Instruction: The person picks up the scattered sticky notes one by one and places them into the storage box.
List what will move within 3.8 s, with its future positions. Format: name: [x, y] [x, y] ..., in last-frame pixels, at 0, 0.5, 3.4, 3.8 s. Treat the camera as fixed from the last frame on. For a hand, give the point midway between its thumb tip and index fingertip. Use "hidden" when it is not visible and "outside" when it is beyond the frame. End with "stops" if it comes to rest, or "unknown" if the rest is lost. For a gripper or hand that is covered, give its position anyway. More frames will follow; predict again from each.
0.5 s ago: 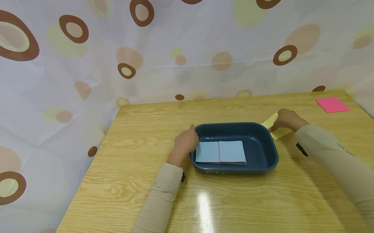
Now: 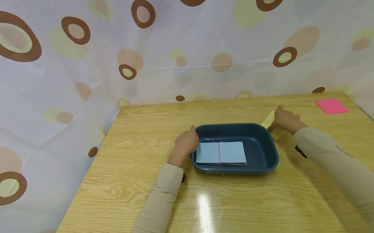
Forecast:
yellow sticky note pad: [274, 125] hidden [232, 152] [232, 153]

